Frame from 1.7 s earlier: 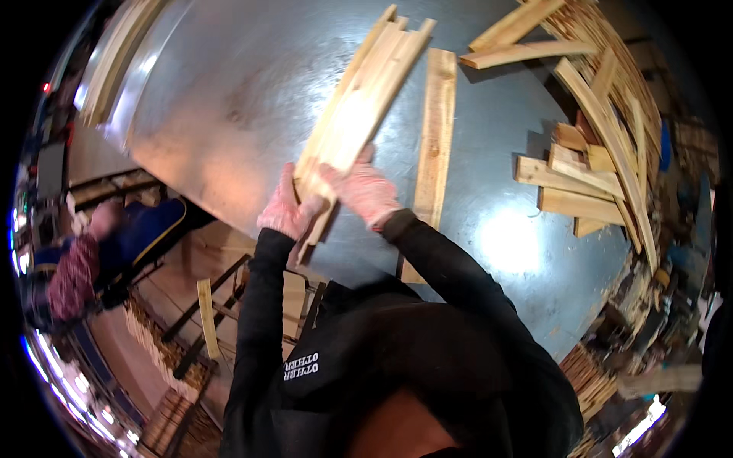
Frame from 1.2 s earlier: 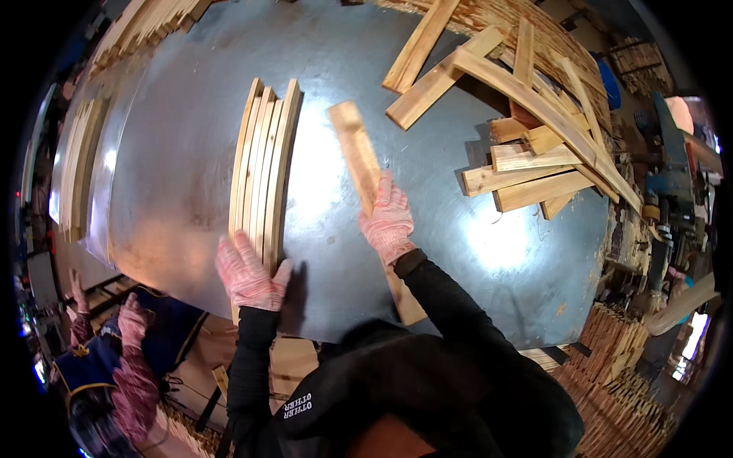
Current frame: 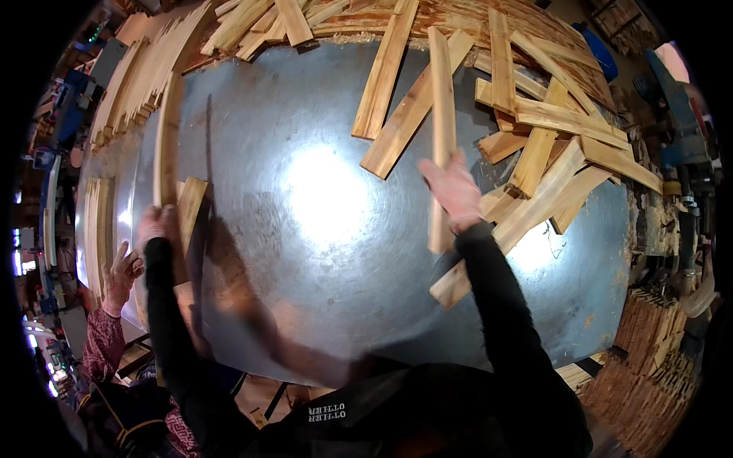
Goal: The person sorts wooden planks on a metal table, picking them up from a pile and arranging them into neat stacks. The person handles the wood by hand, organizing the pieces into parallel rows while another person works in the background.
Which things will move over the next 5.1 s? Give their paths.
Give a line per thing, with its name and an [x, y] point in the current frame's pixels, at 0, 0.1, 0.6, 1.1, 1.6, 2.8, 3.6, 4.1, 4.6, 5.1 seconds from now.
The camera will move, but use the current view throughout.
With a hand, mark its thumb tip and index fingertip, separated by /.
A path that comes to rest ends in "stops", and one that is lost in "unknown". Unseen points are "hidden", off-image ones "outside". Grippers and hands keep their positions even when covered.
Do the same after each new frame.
flat wooden plank: [442, 137] [415, 112] [432, 146] [374, 177] [342, 258] [244, 211] [182, 128] [171, 118] stops
narrow wooden plank: [167, 155] [197, 162] [237, 186] [237, 186] [237, 186] hidden hidden hidden hidden hidden
pair of reddish planks: [386, 69] [386, 69] [387, 74] [347, 159] [357, 263] [334, 257] [334, 257] [321, 263] [293, 287] [293, 287]
yellowish wooden plank: [412, 109] [412, 109] [447, 135] [368, 268] [368, 268] [368, 268] [368, 268] [368, 268] [342, 279] [323, 276]
light wooden plank: [510, 227] [510, 227] [510, 227] [510, 227] [510, 227] [467, 272] [480, 261] [472, 271] [385, 280] [385, 280]
orange-toned wooden plank: hidden hidden hidden hidden hidden hidden hidden [507, 114] [471, 117] [468, 207]
left hand: [167, 214]/[156, 219] [207, 213]/[197, 218] [366, 130]/[338, 110] [355, 238]/[342, 211] [371, 311]/[372, 304] [309, 293]/[300, 282] [202, 187]/[195, 187] [302, 243]/[263, 217] [383, 320]/[339, 303] [360, 326]/[337, 308]
right hand: [425, 166]/[444, 163] [391, 136]/[432, 123] [432, 193]/[468, 160] [404, 237]/[394, 205] [412, 273]/[401, 246] [456, 268]/[487, 236] [464, 302]/[491, 272] [455, 305]/[480, 274] [444, 177]/[445, 133] [491, 224]/[475, 212]

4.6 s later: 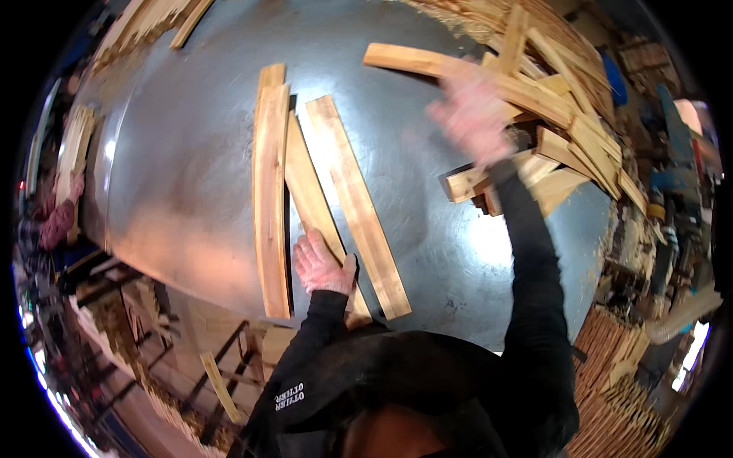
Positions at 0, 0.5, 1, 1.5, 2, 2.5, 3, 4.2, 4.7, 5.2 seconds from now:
pair of reddish planks: [270, 195] [270, 195] [270, 195] [270, 195] [270, 195] [270, 195] [273, 191] [248, 181] [241, 217] [241, 217]
yellowish wooden plank: [315, 212] [298, 199] [298, 234] [298, 234] [298, 234] [301, 227] [302, 212] [257, 192] [253, 218] [253, 218]
light wooden plank: [357, 206] [357, 206] [363, 213] [369, 203] [285, 211] [146, 202] [145, 217] stops
orange-toned wooden plank: [475, 80] [455, 163] [292, 191] [188, 178] stops
knotty yellow plank: hidden hidden hidden hidden hidden hidden hidden [473, 58] [452, 143] [491, 94]
pale wooden plank: hidden hidden hidden hidden hidden hidden hidden hidden [594, 157] [552, 113]
pinkish wooden plank: hidden hidden hidden hidden hidden hidden hidden hidden [530, 136] [472, 92]
left hand: [350, 257]/[309, 229] [327, 253]/[306, 230] [295, 248]/[290, 234] [265, 248]/[223, 233] [245, 242]/[206, 222] [157, 237]/[144, 239] [292, 247]/[261, 225] [254, 270]/[224, 248] [452, 147]/[445, 127] [477, 120]/[452, 71]
right hand: [440, 118]/[449, 81] [475, 177]/[462, 164] [365, 282]/[381, 236] [386, 232]/[361, 226] [370, 232]/[351, 201] [279, 256]/[317, 209] [296, 233]/[304, 225] [492, 79]/[495, 53] [560, 206]/[554, 195] [595, 176]/[607, 186]

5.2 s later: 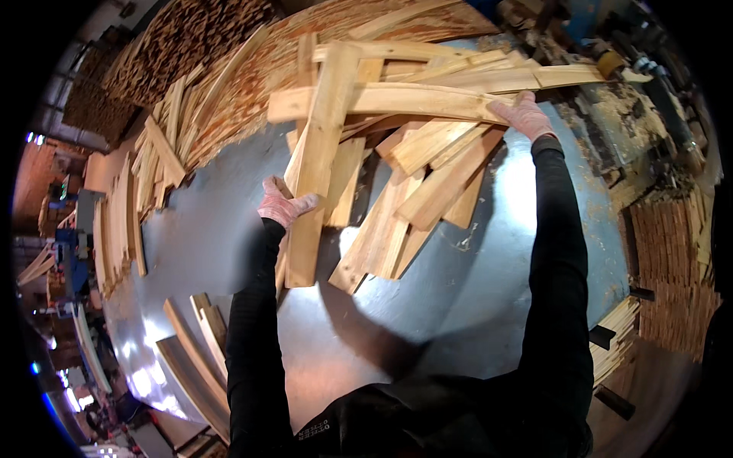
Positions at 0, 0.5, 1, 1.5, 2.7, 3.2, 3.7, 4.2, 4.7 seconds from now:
knotty yellow plank: [318, 160] [317, 276] [329, 314] [276, 286] [271, 337] [266, 356] [251, 343] [252, 345] hidden
pale wooden plank: [395, 101] [326, 237] [300, 310] [267, 341] [263, 340] [254, 354] [249, 351] [243, 349] hidden
pinkish wooden plank: [295, 183] [370, 347] [309, 349] [309, 349] [262, 341] [255, 357] [248, 353] [242, 348] hidden
reddish-brown wooden plank: hidden [407, 355] [339, 312] stops
cream wooden plank: hidden hidden hidden hidden hidden [304, 195] [245, 331] [261, 338] [251, 337]
pair of tan planks: hidden hidden hidden hidden [231, 217] [220, 215] [220, 215] [227, 223] [169, 254]
left hand: [319, 200]/[279, 176] [311, 282]/[303, 276] [342, 340]/[341, 334] [301, 361]/[301, 355] [313, 394]/[276, 388] [299, 395]/[270, 384] [296, 386]/[279, 354] [292, 406]/[257, 399] [282, 398]/[248, 391]
right hand: [491, 108]/[522, 98] [424, 271]/[434, 254] [351, 386]/[340, 358] [341, 322]/[336, 284] [260, 214]/[236, 182] [293, 326]/[294, 325] [278, 400]/[262, 406] [258, 228]/[228, 200] [141, 214]/[152, 199]

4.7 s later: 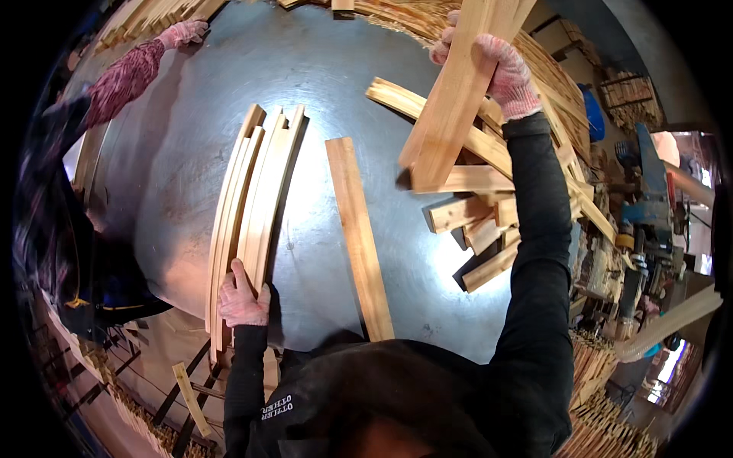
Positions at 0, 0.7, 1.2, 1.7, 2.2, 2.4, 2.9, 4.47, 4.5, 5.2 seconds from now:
cream wooden plank: [273, 200] [268, 223] [268, 223] [268, 223] [268, 223] [268, 223] [268, 223] hidden hidden hidden
pair of tan planks: [460, 86] [334, 206] [291, 212] [173, 121] [195, 109] [195, 109] hidden hidden hidden hidden
knotty pale plank: [458, 126] [458, 126] [458, 126] [361, 92] [419, 144] [362, 157] [317, 160] [244, 211] stops
golden wooden plank: hidden hidden hidden [391, 58] [391, 58] [408, 89] [452, 105] [151, 139] [150, 139] [157, 137]
bunch of long planks: hidden hidden hidden hidden hidden hidden hidden [342, 109] [342, 111] [338, 222]
left hand: [261, 289]/[233, 259] [358, 268]/[322, 234] [321, 280]/[343, 252] [166, 176]/[160, 171] [408, 202]/[416, 200] [372, 216]/[372, 213] [316, 235]/[297, 214] [154, 195]/[144, 189] [153, 198]/[141, 193] [349, 234]/[343, 225]
right hand: [484, 39]/[444, 24] [327, 172]/[340, 171] [358, 131]/[386, 98] [419, 116]/[443, 79] [429, 133]/[424, 124] [394, 133]/[428, 112] [452, 130]/[477, 114] [382, 160]/[397, 113] [379, 160]/[395, 114] [398, 181]/[393, 167]

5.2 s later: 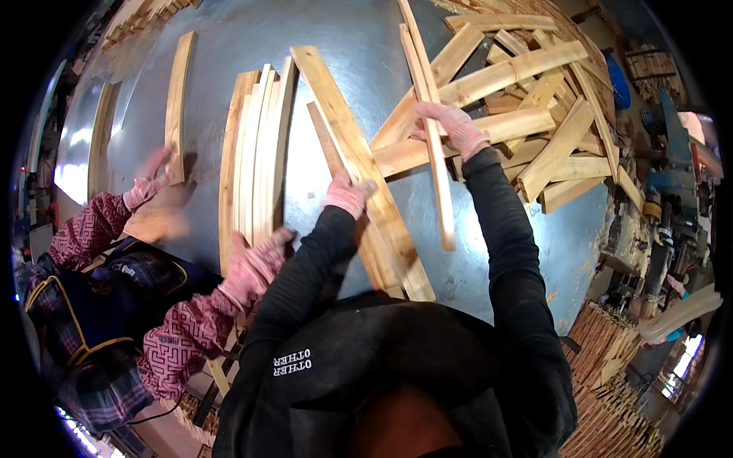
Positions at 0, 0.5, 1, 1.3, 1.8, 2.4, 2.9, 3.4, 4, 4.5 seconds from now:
reddish-brown wooden plank: [355, 200] [355, 200] [355, 200] [355, 200] [355, 200] [355, 200] [353, 189] [361, 158] [276, 151] [279, 160]
bunch of long planks: [361, 172] [358, 160] [249, 148] [273, 137] [271, 169] [271, 169] [271, 169] [271, 169] [262, 139] [265, 142]
smooth wooden plank: [464, 137] [464, 137] [397, 95] [463, 98] [311, 56] [275, 157] [286, 177] [286, 177] hidden hidden
long knotty plank: [510, 71] [510, 71] [510, 71] [510, 71] [512, 71] [511, 93] [466, 128] [381, 157] [295, 136] [292, 171]
wide tan plank: hidden hidden hidden hidden hidden hidden hidden [515, 97] [462, 122] [307, 109]
brown-streaked wooden plank: [426, 89] [426, 89] [426, 89] [426, 89] [426, 89] [426, 89] [426, 89] [426, 89] [426, 89] [428, 116]
left hand: [372, 182]/[366, 174] [365, 172]/[365, 164] [253, 189]/[226, 160] [268, 215]/[234, 189] [305, 148]/[297, 136] [264, 157]/[240, 141] [367, 207]/[340, 176] [367, 193]/[354, 176] [277, 201]/[231, 176] [283, 208]/[236, 177]
right hand: [419, 127]/[414, 114] [388, 233]/[404, 189] [455, 123]/[452, 90] [487, 24]/[432, 31] [430, 60]/[479, 65] [466, 109]/[493, 112] [455, 167]/[442, 163] [487, 123]/[498, 90] [462, 109]/[450, 114] [372, 121]/[409, 108]

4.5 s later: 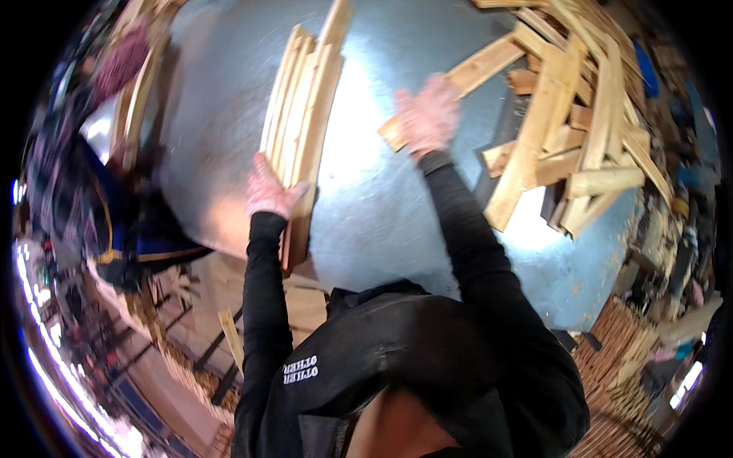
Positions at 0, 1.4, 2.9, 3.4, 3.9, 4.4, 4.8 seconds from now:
bunch of long planks: [284, 120] [236, 162] hidden hidden hidden hidden hidden
plank with dark knot: hidden [299, 104] [292, 133] [297, 139] stops
tan wooden plank: hidden hidden [510, 91] [504, 152] [407, 191] [401, 102] [304, 93]
grained wooden plank: hidden hidden hidden [532, 149] [444, 158] [403, 150] [403, 150]
long reddish plank: hidden hidden hidden hidden [516, 41] [516, 41] [435, 4]
left hand: [302, 187]/[254, 156] [290, 166]/[308, 139] [291, 181]/[269, 165] [462, 201]/[486, 183] [405, 212]/[405, 207] [360, 188]/[323, 163] [289, 192]/[280, 182]
right hand: [395, 97]/[434, 84] [464, 134]/[482, 108] [534, 144]/[553, 102] [555, 80]/[524, 68] [415, 132]/[467, 106] [412, 143]/[412, 93] [459, 21]/outside

